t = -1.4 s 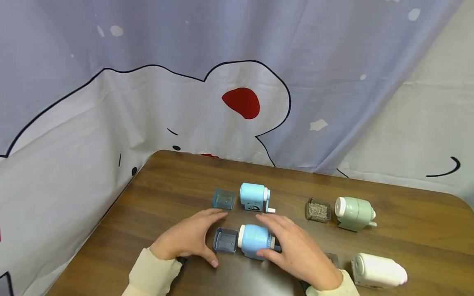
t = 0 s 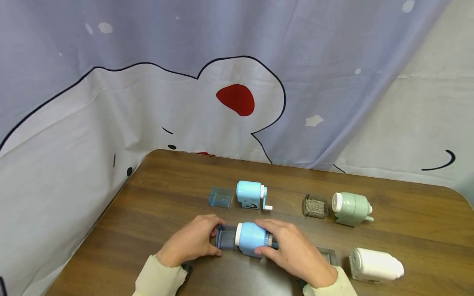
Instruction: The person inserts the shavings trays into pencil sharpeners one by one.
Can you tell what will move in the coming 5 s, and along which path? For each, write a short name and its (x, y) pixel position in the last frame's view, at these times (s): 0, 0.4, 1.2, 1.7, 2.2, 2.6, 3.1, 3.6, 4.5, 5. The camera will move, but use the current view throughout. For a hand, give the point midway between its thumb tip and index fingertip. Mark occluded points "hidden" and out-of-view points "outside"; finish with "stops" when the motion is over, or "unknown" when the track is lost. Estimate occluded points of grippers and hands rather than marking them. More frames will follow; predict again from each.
left hand: (222, 237) (226, 238) (234, 238) (237, 240) (241, 241) (243, 240) (245, 239) (246, 238) (246, 237) (244, 230)
right hand: (252, 233) (252, 233) (252, 233) (252, 233) (252, 233) (252, 233) (252, 233) (252, 233) (252, 232) (275, 227)

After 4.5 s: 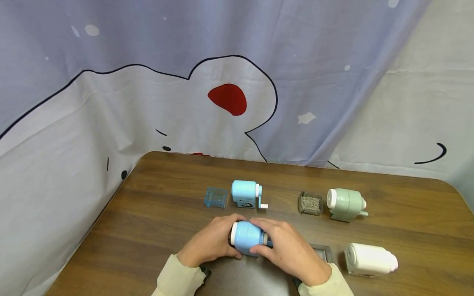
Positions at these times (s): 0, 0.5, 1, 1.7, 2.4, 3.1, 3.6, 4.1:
clear gray empty shavings tray: (321, 252) (321, 252) (321, 252) (321, 252) (321, 252) (324, 257) (326, 256) (330, 257)
left hand: (242, 236) (239, 230) (268, 232) (320, 254) (311, 256) (305, 257) (309, 255) (313, 255)
right hand: (247, 231) (270, 225) (321, 234) (348, 246) (353, 251) (351, 253) stops

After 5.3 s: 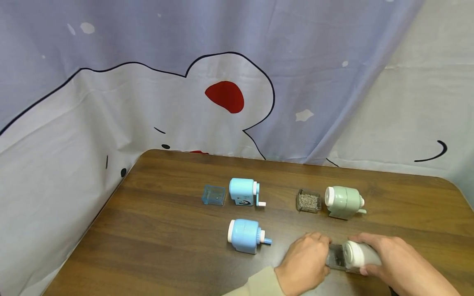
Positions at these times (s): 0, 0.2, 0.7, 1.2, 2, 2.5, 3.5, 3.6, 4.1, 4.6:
left hand: (324, 254) (325, 256) (328, 256) (332, 256) (337, 256) (340, 256) (342, 255) (342, 255) (319, 237) (236, 178)
right hand: (349, 253) (349, 253) (349, 254) (349, 253) (348, 254) (348, 254) (348, 253) (348, 254) (345, 248) (311, 205)

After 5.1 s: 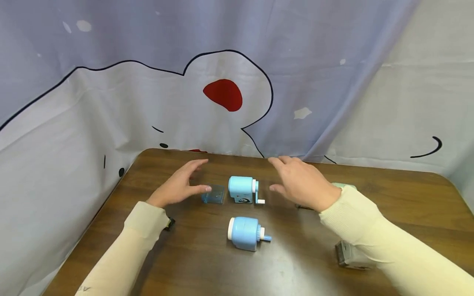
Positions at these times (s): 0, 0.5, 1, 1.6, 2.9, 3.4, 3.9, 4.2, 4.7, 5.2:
teal translucent shavings tray: (213, 195) (213, 193) (214, 191) (219, 189) (222, 191) (222, 192) (223, 192) (224, 192) stops
left hand: (208, 174) (211, 191) (211, 190) (216, 190) (222, 191) (222, 192) (223, 193) (224, 192) (227, 192) (229, 192)
right hand: (266, 173) (246, 178) (244, 184) (246, 189) stops

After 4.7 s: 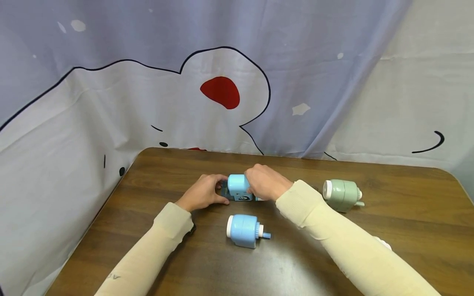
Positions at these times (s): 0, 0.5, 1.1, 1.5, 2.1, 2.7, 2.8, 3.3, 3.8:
left hand: (227, 190) (228, 190) (230, 191) (232, 191) (233, 192) (235, 192) (235, 192) (236, 190) (238, 179)
right hand: (246, 188) (246, 188) (246, 188) (246, 188) (245, 188) (245, 188) (245, 188) (245, 185) (248, 162)

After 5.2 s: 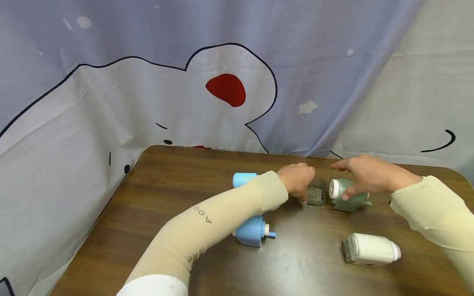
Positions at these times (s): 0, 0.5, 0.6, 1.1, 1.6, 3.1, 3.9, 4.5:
smoky tray filled with shavings: (315, 195) (317, 195) (317, 195) (318, 195) (322, 196) (329, 199) (329, 200) hidden
left hand: (302, 193) (305, 196) (304, 197) (304, 197) (307, 198) (318, 200) (319, 199) (323, 198)
right hand: (330, 181) (331, 188) (332, 188) (332, 191) stops

